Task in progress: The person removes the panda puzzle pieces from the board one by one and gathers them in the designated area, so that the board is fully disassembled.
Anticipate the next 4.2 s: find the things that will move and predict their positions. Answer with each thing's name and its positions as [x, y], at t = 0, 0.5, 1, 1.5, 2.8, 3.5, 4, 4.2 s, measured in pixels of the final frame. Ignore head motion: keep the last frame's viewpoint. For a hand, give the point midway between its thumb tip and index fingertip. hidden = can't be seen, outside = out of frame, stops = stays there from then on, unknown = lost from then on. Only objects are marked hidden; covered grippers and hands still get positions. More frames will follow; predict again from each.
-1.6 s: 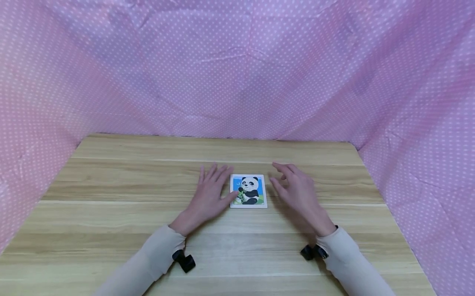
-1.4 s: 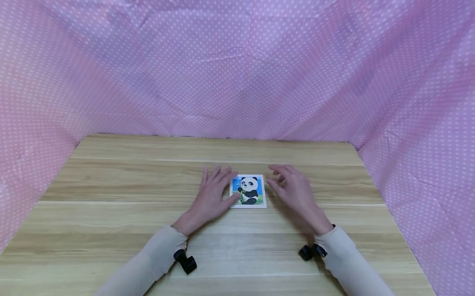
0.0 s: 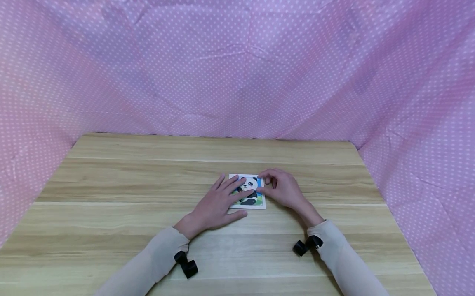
puzzle piece with panda ear and blue sky: [256, 182] [256, 182] [256, 182] [257, 181] [257, 181] [271, 178] [285, 176] [291, 175]
right hand: [256, 185] [255, 186] [256, 185] [257, 184] [257, 181] [270, 178] [286, 176] [292, 174]

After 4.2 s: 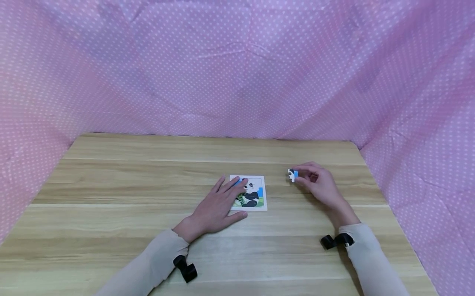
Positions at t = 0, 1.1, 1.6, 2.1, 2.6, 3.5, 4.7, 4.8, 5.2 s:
puzzle piece with panda ear and blue sky: [292, 175] [310, 177] stops
right hand: [293, 174] [311, 178] [309, 179] [309, 177] [307, 174] [283, 183] [260, 194] stops

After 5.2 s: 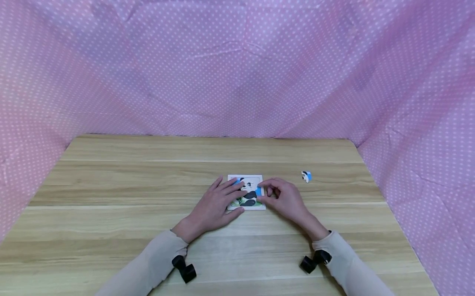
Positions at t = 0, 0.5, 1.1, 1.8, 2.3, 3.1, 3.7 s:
right hand: [257, 194] [256, 195] [256, 195] [256, 195] [259, 195] [261, 190] [266, 184]

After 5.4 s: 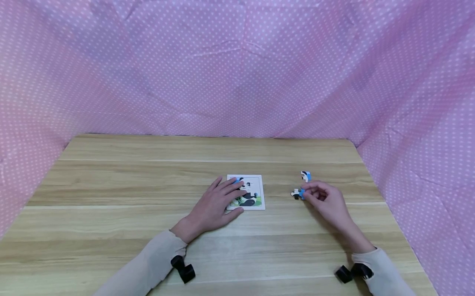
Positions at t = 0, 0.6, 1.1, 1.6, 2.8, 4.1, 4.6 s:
puzzle piece with panda shoulder and blue sky: [298, 194] [299, 194] [299, 195] [299, 195] [308, 189] stops

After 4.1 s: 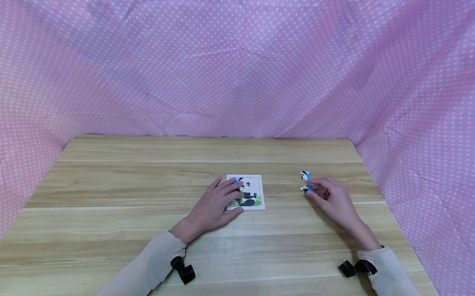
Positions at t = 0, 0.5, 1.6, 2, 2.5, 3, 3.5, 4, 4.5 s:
puzzle piece with panda foot and green grass: [256, 201] [256, 201] [256, 201] [265, 199] stops
right hand: [306, 190] [297, 193] [265, 197] [262, 198] [262, 199] stops

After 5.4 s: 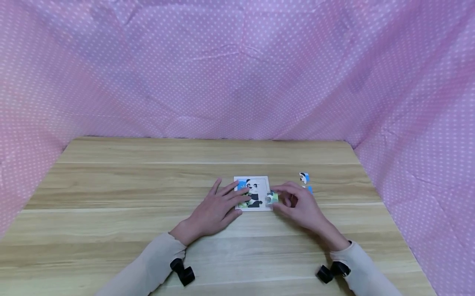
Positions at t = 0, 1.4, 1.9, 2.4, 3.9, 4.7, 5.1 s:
puzzle piece with panda foot and green grass: [272, 198] [303, 205] [310, 206] [311, 207] [310, 206] hidden hidden
right hand: [270, 199] [302, 207] [309, 208] [310, 208] [312, 205] [292, 195] [278, 190]

